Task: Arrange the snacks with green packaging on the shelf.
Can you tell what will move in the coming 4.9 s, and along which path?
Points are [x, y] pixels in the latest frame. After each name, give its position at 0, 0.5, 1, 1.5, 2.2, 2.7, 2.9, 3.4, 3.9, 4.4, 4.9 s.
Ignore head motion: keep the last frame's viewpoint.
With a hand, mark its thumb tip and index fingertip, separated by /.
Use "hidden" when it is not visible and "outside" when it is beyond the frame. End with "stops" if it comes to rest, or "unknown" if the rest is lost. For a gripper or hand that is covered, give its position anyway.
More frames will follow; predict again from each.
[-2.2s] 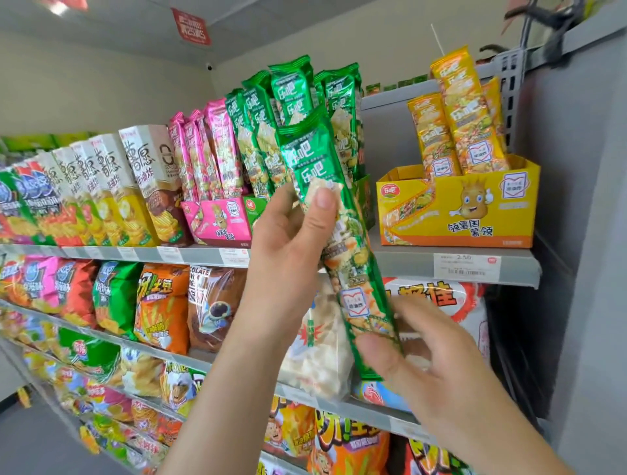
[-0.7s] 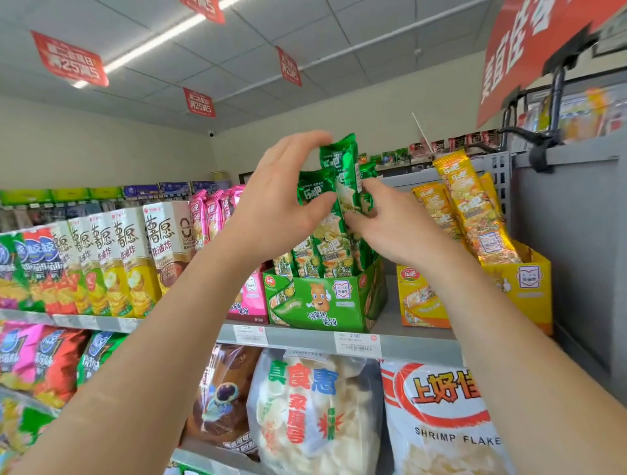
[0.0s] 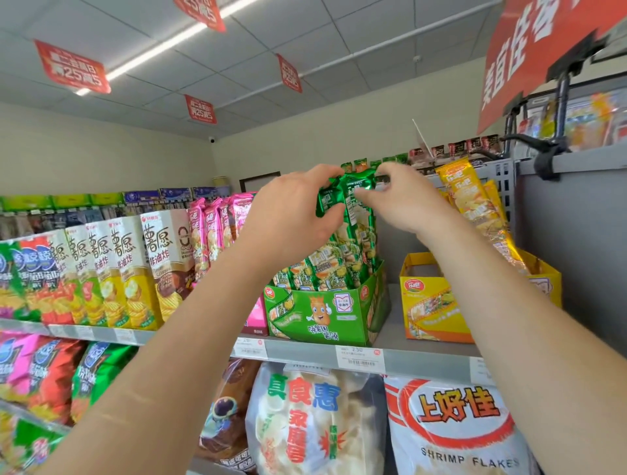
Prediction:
long green snack packet: [363, 233] [361, 198] [441, 259] [404, 395] [378, 444] [371, 441] [373, 429] [370, 393] [332, 369] [337, 361] [354, 314]
left hand: [342, 198]/[343, 161] [341, 199]/[331, 171] [351, 185]/[343, 159] [414, 341]/[405, 300] [329, 286]/[343, 314] [295, 283]/[331, 290] [353, 309]/[356, 308] [408, 401]/[392, 375] [331, 342]/[335, 325] [363, 386]/[357, 356] [390, 440]/[395, 408]
right hand: [352, 188]/[367, 183] [355, 154]/[360, 133] [444, 153]/[420, 140] [397, 296]/[376, 315] outside/[354, 432] outside/[362, 467] outside/[368, 448] [399, 468]/[375, 440] outside/[350, 457] outside/[375, 427] outside/[381, 449]

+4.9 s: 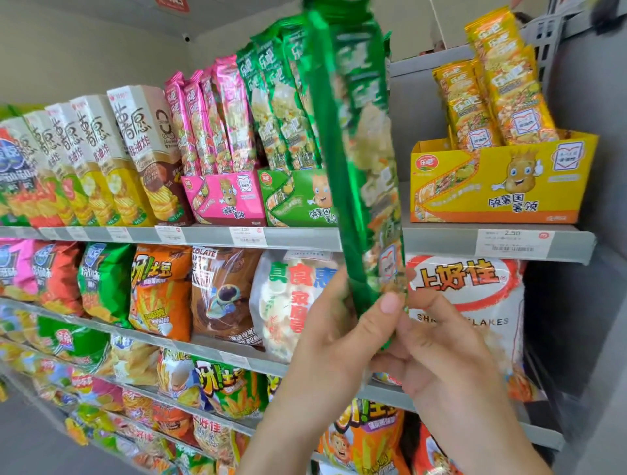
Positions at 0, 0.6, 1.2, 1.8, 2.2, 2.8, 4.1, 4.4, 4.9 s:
long green snack packet: [364, 176] [422, 194] [420, 204] [477, 155] outside [380, 57] hidden hidden hidden
long green snack packet: hidden hidden hidden hidden hidden hidden outside [480, 13] [413, 210]
left hand: [397, 291]/[402, 271] [398, 305]/[373, 276] [416, 325]/[401, 273] [428, 318]/[419, 238] [358, 23]/[352, 17] [365, 51]/[341, 30] [369, 31]/[358, 24] outside [438, 250]/[423, 186]
right hand: [394, 319]/[385, 306] [369, 298]/[417, 222] [419, 247]/[398, 202] [463, 123]/outside outside [372, 2]/outside outside outside [453, 69]/[387, 101]

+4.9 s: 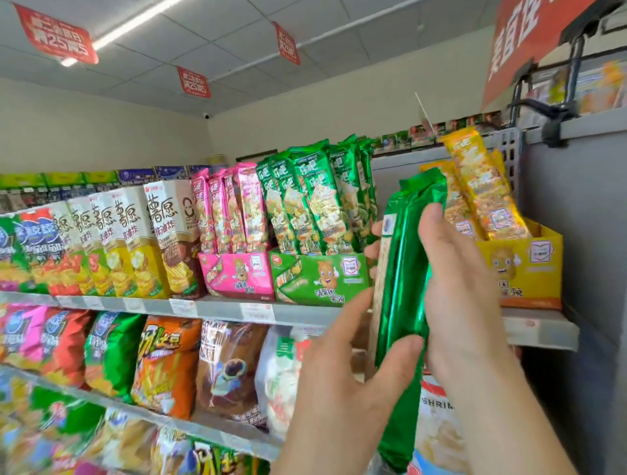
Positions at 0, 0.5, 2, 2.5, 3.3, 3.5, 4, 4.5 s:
long green snack packet: [404, 313] [350, 344] [287, 361] [272, 351] [280, 363] [293, 363] [315, 389] [279, 423]
left hand: [427, 353]/[411, 291] [367, 462]/[356, 372] outside/[222, 394] outside/[243, 399] outside/[272, 472] outside/[259, 410] outside/[298, 410] [294, 378]/[315, 364]
right hand: [426, 205]/[377, 220] [397, 223]/[379, 243] [307, 329]/[282, 326] [278, 344]/[302, 298] [269, 383]/[285, 335] [279, 397]/[295, 331] [322, 327]/[324, 307] [282, 365]/[279, 343]

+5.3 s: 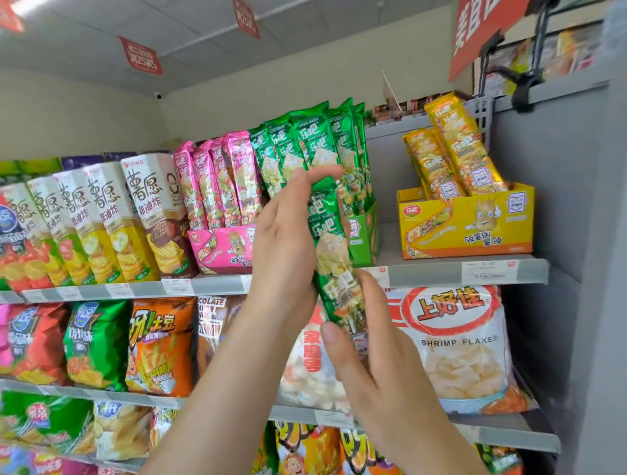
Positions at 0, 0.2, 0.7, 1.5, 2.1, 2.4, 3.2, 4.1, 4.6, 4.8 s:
long green snack packet: [338, 279] [345, 281] [405, 142] [381, 126] [369, 168] [371, 165] hidden hidden hidden hidden
long green snack packet: hidden hidden hidden hidden hidden hidden [306, 178] [267, 157] [296, 305] [290, 324]
left hand: [307, 169]/[345, 170] [306, 153]/[350, 149] [346, 11]/[360, 43] [318, 146]/[339, 108] [321, 142]/[330, 95] [331, 139]/[329, 96] [294, 162]/[302, 109] [203, 58]/[166, 19] [233, 218]/[242, 221] [230, 227]/[239, 226]
right hand: [327, 334]/[342, 264] [358, 301]/[355, 262] [407, 130]/[382, 126] [375, 118]/[385, 109] [361, 152]/[364, 171] [369, 139]/[362, 147] [337, 120]/[333, 94] [322, 159]/[319, 119] [323, 348]/[309, 313] [320, 374]/[304, 335]

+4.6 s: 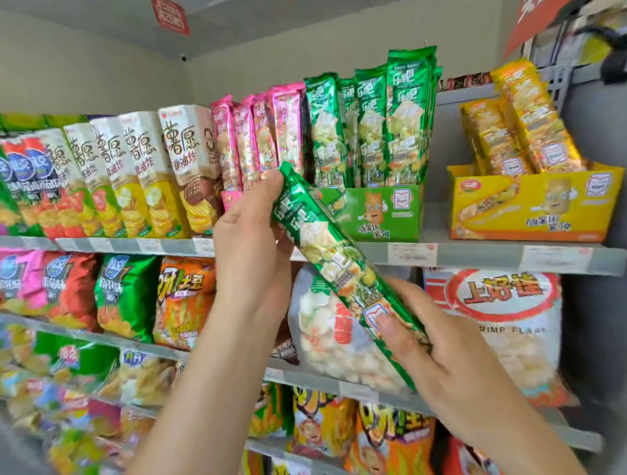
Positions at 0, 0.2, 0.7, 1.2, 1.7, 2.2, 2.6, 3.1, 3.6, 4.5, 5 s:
long green snack packet: [348, 274] [341, 293] [347, 343] [356, 320] [297, 271] [293, 259] [296, 264] [312, 258] [353, 292] [352, 266] [368, 266]
left hand: [283, 176]/[295, 180] [278, 186]/[290, 185] [303, 230]/[329, 229] [374, 311]/[374, 307] [306, 264]/[312, 260] [334, 295]/[343, 292] [308, 290]/[333, 286] [341, 311]/[348, 291] [367, 370]/[361, 306] [346, 287]/[343, 241] [388, 275]/[337, 126]
right hand: [381, 321]/[361, 285] [376, 348]/[356, 307] [379, 355]/[341, 433] [378, 335]/[354, 354] [339, 369]/[347, 316] [349, 360]/[365, 310] [364, 365]/[382, 331] [354, 367]/[355, 340] [333, 288]/[341, 255] [350, 194]/[368, 143] [405, 92]/[398, 93]

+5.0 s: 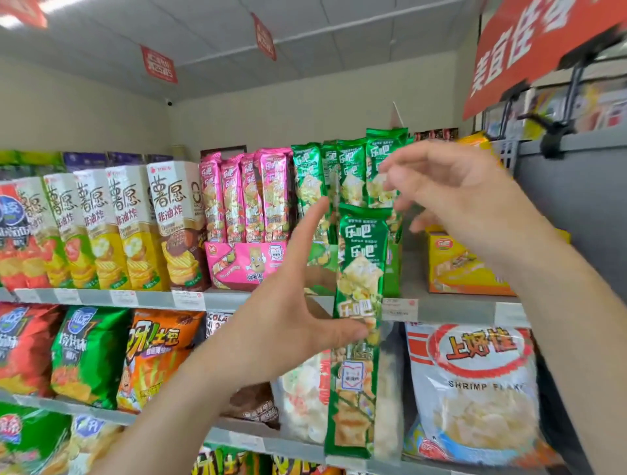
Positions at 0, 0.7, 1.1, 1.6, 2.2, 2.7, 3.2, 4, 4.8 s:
long green snack packet: [357, 328] [355, 170] [358, 202] [350, 198] stops
long green snack packet: hidden hidden hidden hidden hidden hidden [342, 84] [334, 235] [327, 348]
left hand: [377, 339]/[325, 197] [365, 195]/[333, 77] [371, 180]/[346, 112] [358, 162]/[364, 133] [371, 135]/[373, 131] [354, 143]/[367, 143] [293, 7]/[294, 15] [204, 273]/[211, 282] [270, 334]/[278, 282]
right hand: [384, 169]/[378, 170] [381, 157]/[381, 132] [383, 153]/[374, 135] [376, 102]/[368, 105] [378, 140]/[366, 138] [362, 153]/[365, 131] [349, 165]/[365, 128] [423, 222]/[451, 179] [431, 359]/[407, 363]

